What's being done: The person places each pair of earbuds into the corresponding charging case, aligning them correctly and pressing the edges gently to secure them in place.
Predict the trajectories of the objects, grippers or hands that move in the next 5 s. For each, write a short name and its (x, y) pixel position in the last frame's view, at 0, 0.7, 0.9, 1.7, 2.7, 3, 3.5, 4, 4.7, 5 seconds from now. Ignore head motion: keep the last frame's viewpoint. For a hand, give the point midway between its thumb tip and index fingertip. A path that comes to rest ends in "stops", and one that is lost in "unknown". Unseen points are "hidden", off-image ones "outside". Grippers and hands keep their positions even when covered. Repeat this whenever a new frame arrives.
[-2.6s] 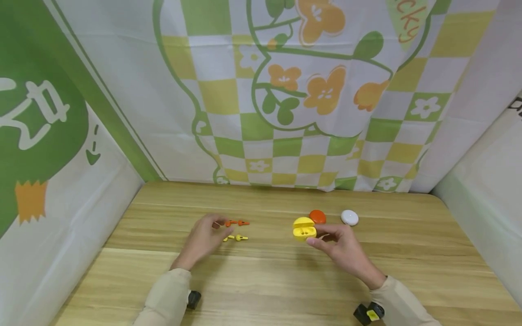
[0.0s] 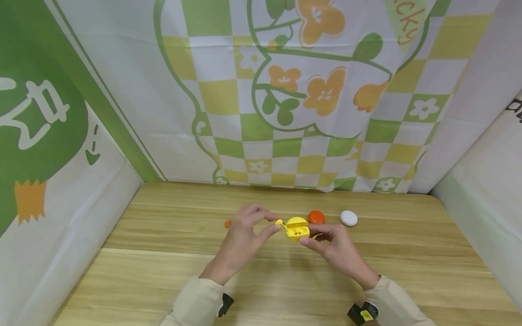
yellow earbud: (281, 223) (291, 228) (292, 229) (292, 230) hidden hidden hidden hidden hidden hidden
yellow earbud: (240, 238) (240, 238) (240, 238) (240, 238) (240, 238) (240, 238) (241, 238) (249, 228) (258, 215) (266, 215)
left hand: (273, 224) (283, 228) (284, 230) (280, 227) (236, 232) (236, 235) (235, 236) (243, 228) (255, 215) (262, 216)

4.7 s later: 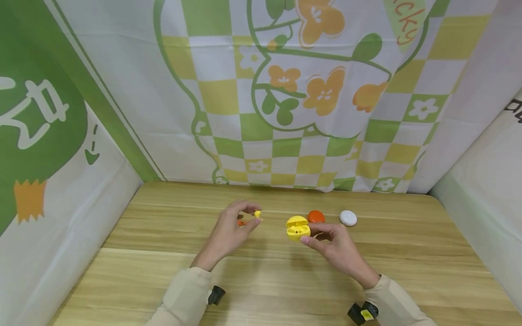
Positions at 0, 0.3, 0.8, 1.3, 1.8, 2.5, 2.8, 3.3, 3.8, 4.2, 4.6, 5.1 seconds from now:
yellow earbud: (258, 215) (266, 214) (280, 218) (288, 224) (293, 226) hidden hidden hidden hidden hidden hidden hidden
left hand: (255, 215) (261, 216) (275, 220) (284, 226) (288, 228) (291, 229) (291, 229) (280, 212) (280, 219) (282, 221) (284, 225) (284, 227)

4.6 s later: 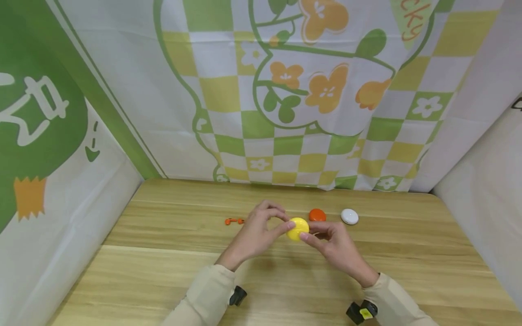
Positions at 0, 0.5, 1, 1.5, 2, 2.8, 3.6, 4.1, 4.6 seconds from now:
yellow charging case: (298, 229) (298, 228) (299, 234) (315, 231) (346, 231) (354, 235) stops
left hand: (285, 224) (285, 226) (286, 229) (277, 218) (258, 210) (248, 210) (246, 210) (239, 211) (229, 212)
right hand: (290, 230) (291, 225) (287, 234) (303, 231) (334, 229) (342, 233) (341, 228) (318, 217) (307, 215)

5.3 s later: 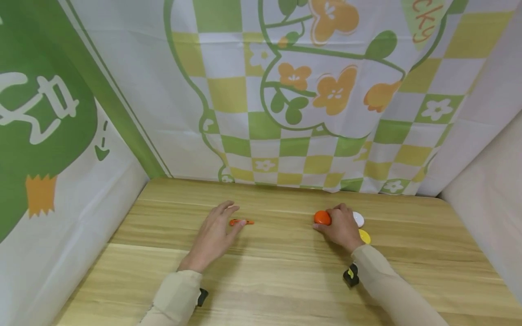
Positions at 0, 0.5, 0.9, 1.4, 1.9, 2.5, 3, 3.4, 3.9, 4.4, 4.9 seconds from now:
orange charging case: (323, 218) (318, 218) (308, 222) (300, 231) (297, 224) (299, 223) (299, 226) (299, 226) stops
left hand: (236, 214) (259, 213) (278, 217) (287, 229) (285, 222) (287, 221) (288, 221) (289, 221) (287, 219) (254, 205) (230, 212)
right hand: (311, 218) (308, 217) (298, 223) (290, 230) (293, 226) (293, 225) (293, 226) (293, 228) (293, 228) (299, 228) (299, 229)

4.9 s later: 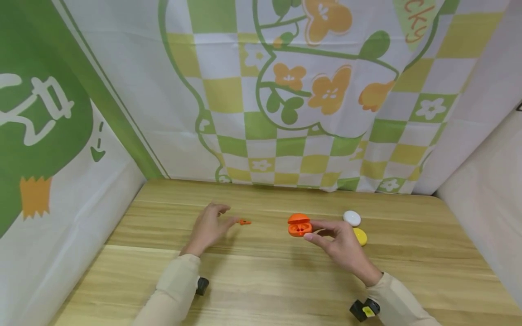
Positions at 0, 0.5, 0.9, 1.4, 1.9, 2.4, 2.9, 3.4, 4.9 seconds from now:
orange earbud: (231, 221) (231, 221) (231, 221) (232, 220) (248, 211) (280, 220) (291, 225) (293, 228) hidden
left hand: (228, 212) (224, 219) (226, 221) (225, 220) (242, 212) (273, 221) (282, 225) (285, 228) (240, 220)

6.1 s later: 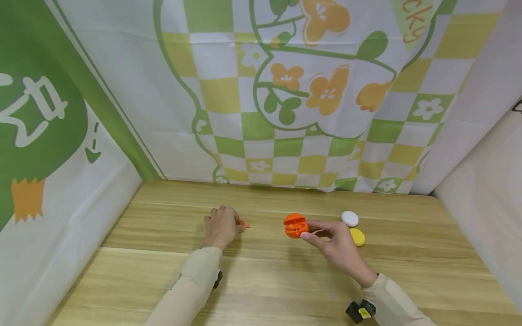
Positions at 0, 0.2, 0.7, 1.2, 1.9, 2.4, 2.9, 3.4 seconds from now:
orange earbud: (243, 225) (243, 224) (245, 223) (244, 223) (255, 212) (266, 211) (286, 218) (296, 222)
left hand: (237, 224) (237, 224) (238, 223) (239, 222) (251, 210) (261, 212) (281, 219) (290, 224)

